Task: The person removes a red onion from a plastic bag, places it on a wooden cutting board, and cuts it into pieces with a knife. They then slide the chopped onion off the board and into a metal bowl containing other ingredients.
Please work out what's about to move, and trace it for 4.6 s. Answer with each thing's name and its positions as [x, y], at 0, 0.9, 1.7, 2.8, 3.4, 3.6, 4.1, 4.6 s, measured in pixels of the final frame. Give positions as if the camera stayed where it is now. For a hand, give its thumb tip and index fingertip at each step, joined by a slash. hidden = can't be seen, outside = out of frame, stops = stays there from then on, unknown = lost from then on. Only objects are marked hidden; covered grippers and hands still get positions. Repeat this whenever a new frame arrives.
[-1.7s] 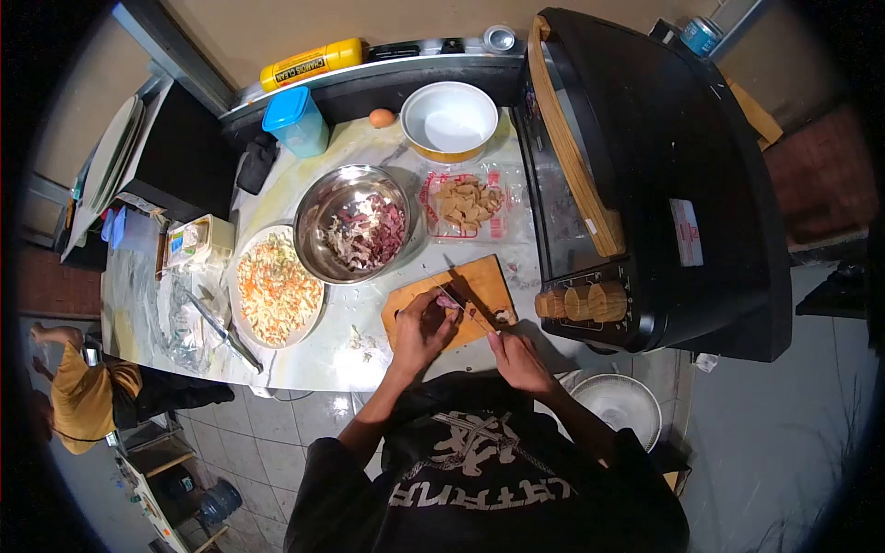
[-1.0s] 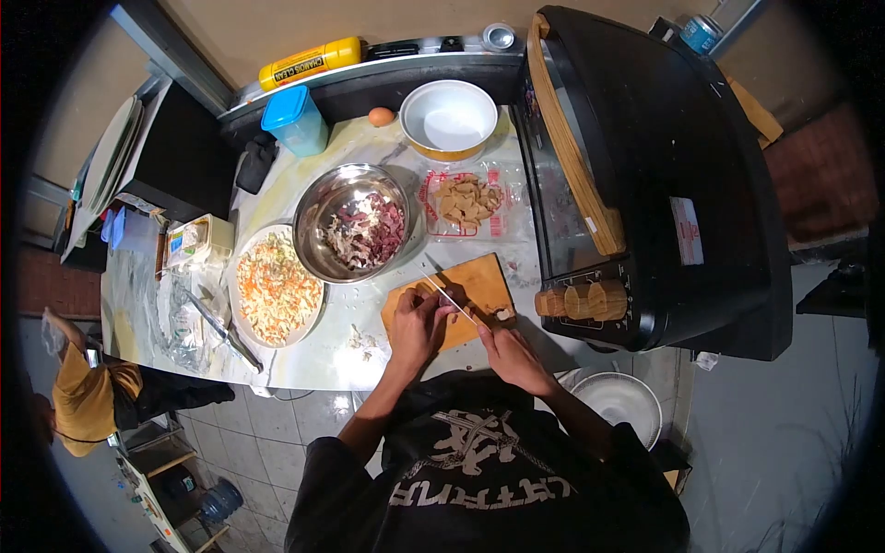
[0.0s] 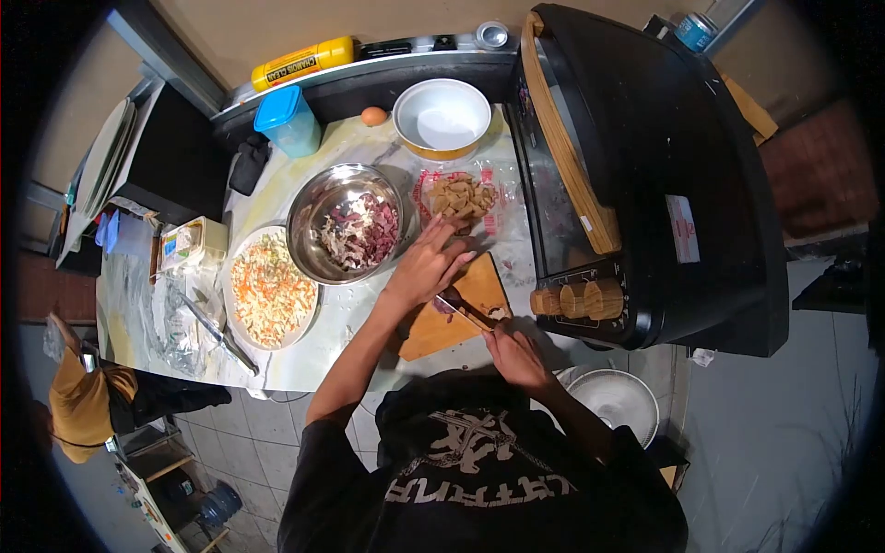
left hand: [466, 256]/[467, 241] [464, 242]/[467, 201] [459, 244]/[467, 211] [437, 312]/[436, 301] [442, 318]/[436, 306] [434, 318]/[431, 305] [435, 315]/[429, 304] [436, 309]/[431, 295]

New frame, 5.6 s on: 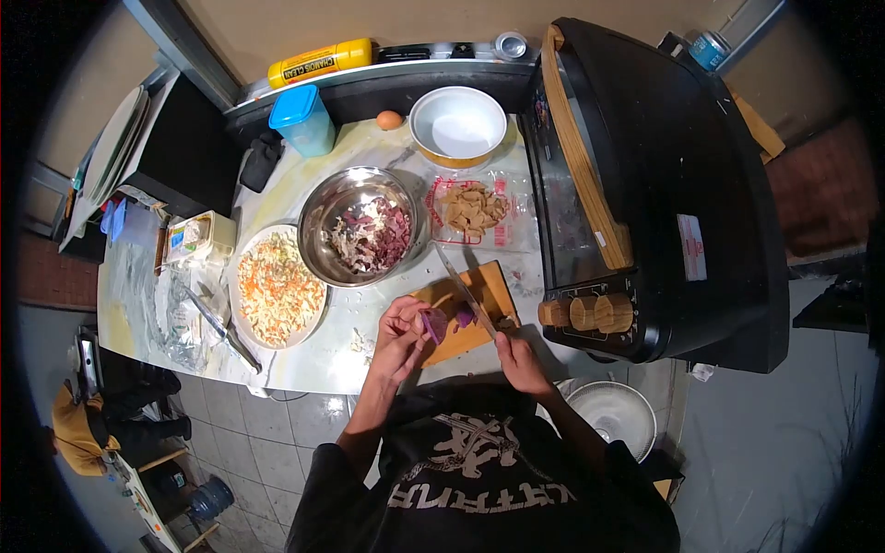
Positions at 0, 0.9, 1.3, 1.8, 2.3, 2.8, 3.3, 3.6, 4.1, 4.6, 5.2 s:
kitchen knife: [470, 299] [451, 308] [448, 310] [448, 311] [449, 319] [436, 319] stops
left hand: [419, 322]/[415, 301] [403, 312]/[423, 301] [411, 314]/[420, 295] [430, 322]/[415, 295] [429, 328]/[422, 305] [428, 331]/[426, 316] [430, 336]/[429, 320] [430, 339]/[429, 321] [430, 342]/[430, 324] [430, 340]/[432, 322] [432, 348]/[432, 328]
right hand: [500, 335]/[502, 351] [488, 344]/[491, 353] [484, 343]/[492, 353] [481, 345]/[489, 352] [482, 352]/[496, 363] [469, 345]/[479, 355] stops

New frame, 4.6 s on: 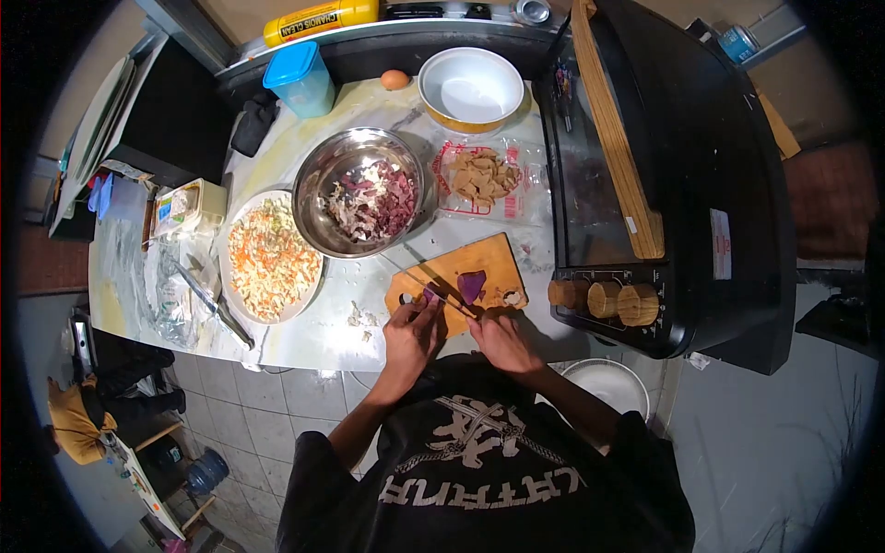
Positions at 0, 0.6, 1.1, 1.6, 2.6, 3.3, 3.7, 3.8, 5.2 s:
kitchen knife: [434, 290] [435, 294] [429, 289] [427, 297] [449, 304] [433, 290] [429, 292] [425, 292] [418, 297]
red onion piece: [433, 293] [433, 298] [430, 296] [423, 305] [427, 320] [430, 313] [435, 306] [436, 305] [431, 311]
left hand: [434, 316]/[436, 297] [435, 324]/[436, 303] [431, 321]/[433, 300] [425, 316]/[424, 306] [466, 268]/[470, 221] [432, 326]/[418, 314] [434, 323]/[432, 304] stops

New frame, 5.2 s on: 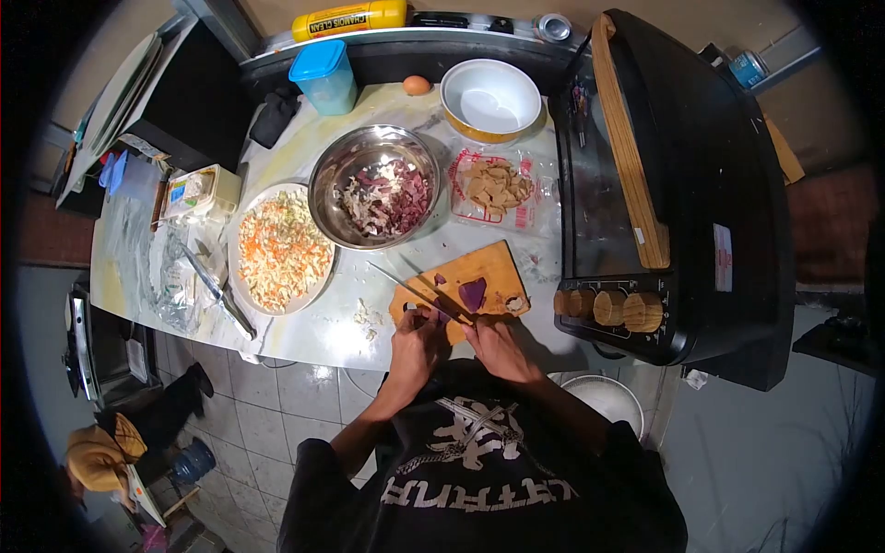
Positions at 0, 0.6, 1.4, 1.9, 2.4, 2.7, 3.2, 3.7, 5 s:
kitchen knife: [426, 299] [430, 295] [450, 304] [461, 312] [464, 317] [448, 304] [424, 303] [416, 305] [410, 302]
left hand: [439, 330]/[441, 312] [435, 335]/[440, 307] [427, 326]/[426, 311] [422, 320]/[421, 302] [415, 320]/[416, 303] [421, 328]/[426, 313] [428, 324]/[429, 312] [429, 324]/[427, 320] [429, 325]/[430, 321]
right hand: [464, 327]/[475, 329] [461, 324]/[475, 333] [480, 334]/[493, 349] [486, 335]/[500, 351] [486, 335]/[502, 351] [476, 331]/[489, 346] [462, 333]/[467, 332] [456, 336]/[458, 331] [450, 331]/[455, 327]

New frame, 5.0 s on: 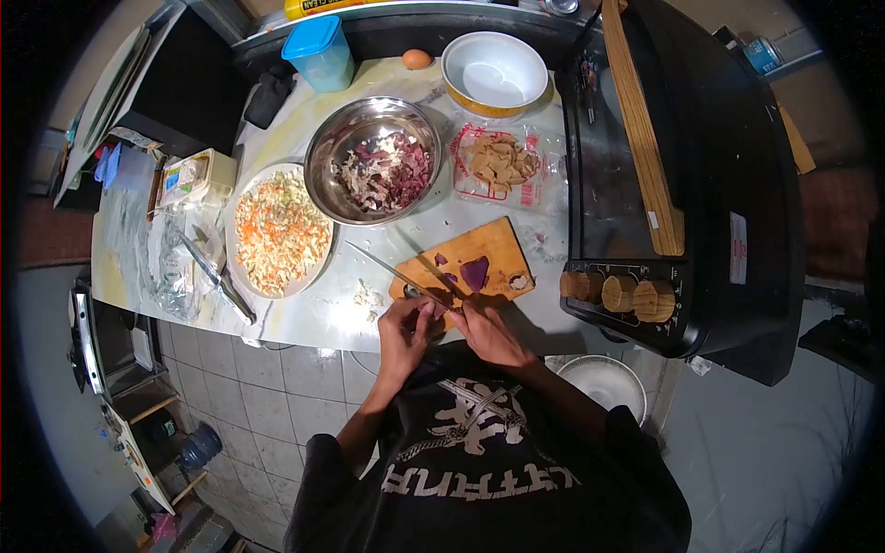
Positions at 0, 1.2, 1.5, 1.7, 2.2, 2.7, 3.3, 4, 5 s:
kitchen knife: [411, 282] [411, 283] [411, 282] [415, 283] [419, 282] [425, 287] [434, 285] [437, 292] [439, 278]
red onion piece: [433, 308] [435, 312] [436, 312] [437, 312] [437, 312] [436, 312] [424, 308] [422, 301] [409, 294]
left hand: [430, 307]/[431, 302] [431, 308]/[433, 305] [433, 308]/[434, 305] [431, 307]/[434, 305] [431, 306]/[434, 304] [430, 306]/[433, 305] [416, 307]/[419, 299] [411, 311]/[413, 301] [403, 301]/[404, 298]
right hand: [452, 313]/[458, 308] [451, 313]/[462, 310] [450, 311]/[461, 312] [456, 314]/[465, 314] [459, 311]/[469, 313] [466, 320]/[476, 319] [467, 315]/[479, 322] [473, 317]/[479, 319] [481, 312]/[490, 317]

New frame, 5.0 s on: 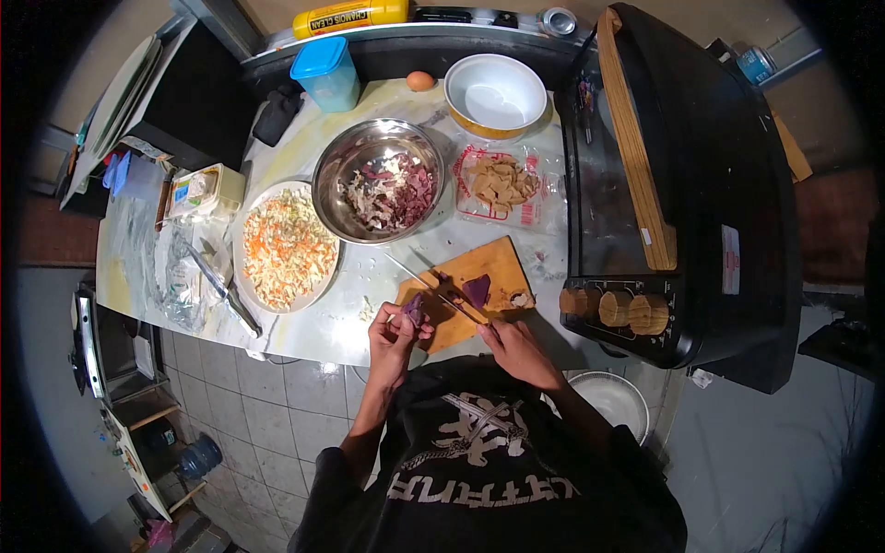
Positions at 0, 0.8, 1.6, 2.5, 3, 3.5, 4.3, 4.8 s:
red onion piece: [413, 311] [416, 306] [429, 304] [429, 308] [425, 298] [429, 300] stops
left hand: [408, 318]/[408, 314] [422, 313]/[417, 296] [435, 314]/[426, 296] [439, 312]/[425, 293] [435, 308]/[416, 292] [427, 310]/[419, 301] [441, 309]/[435, 296] [431, 311]/[430, 296]
right hand: [482, 328]/[491, 334] [478, 327]/[485, 332] [482, 324]/[489, 329] [479, 327]/[489, 334] [478, 328]/[486, 332] [474, 324]/[482, 329] [471, 326]/[472, 318] [470, 344]/[475, 325]

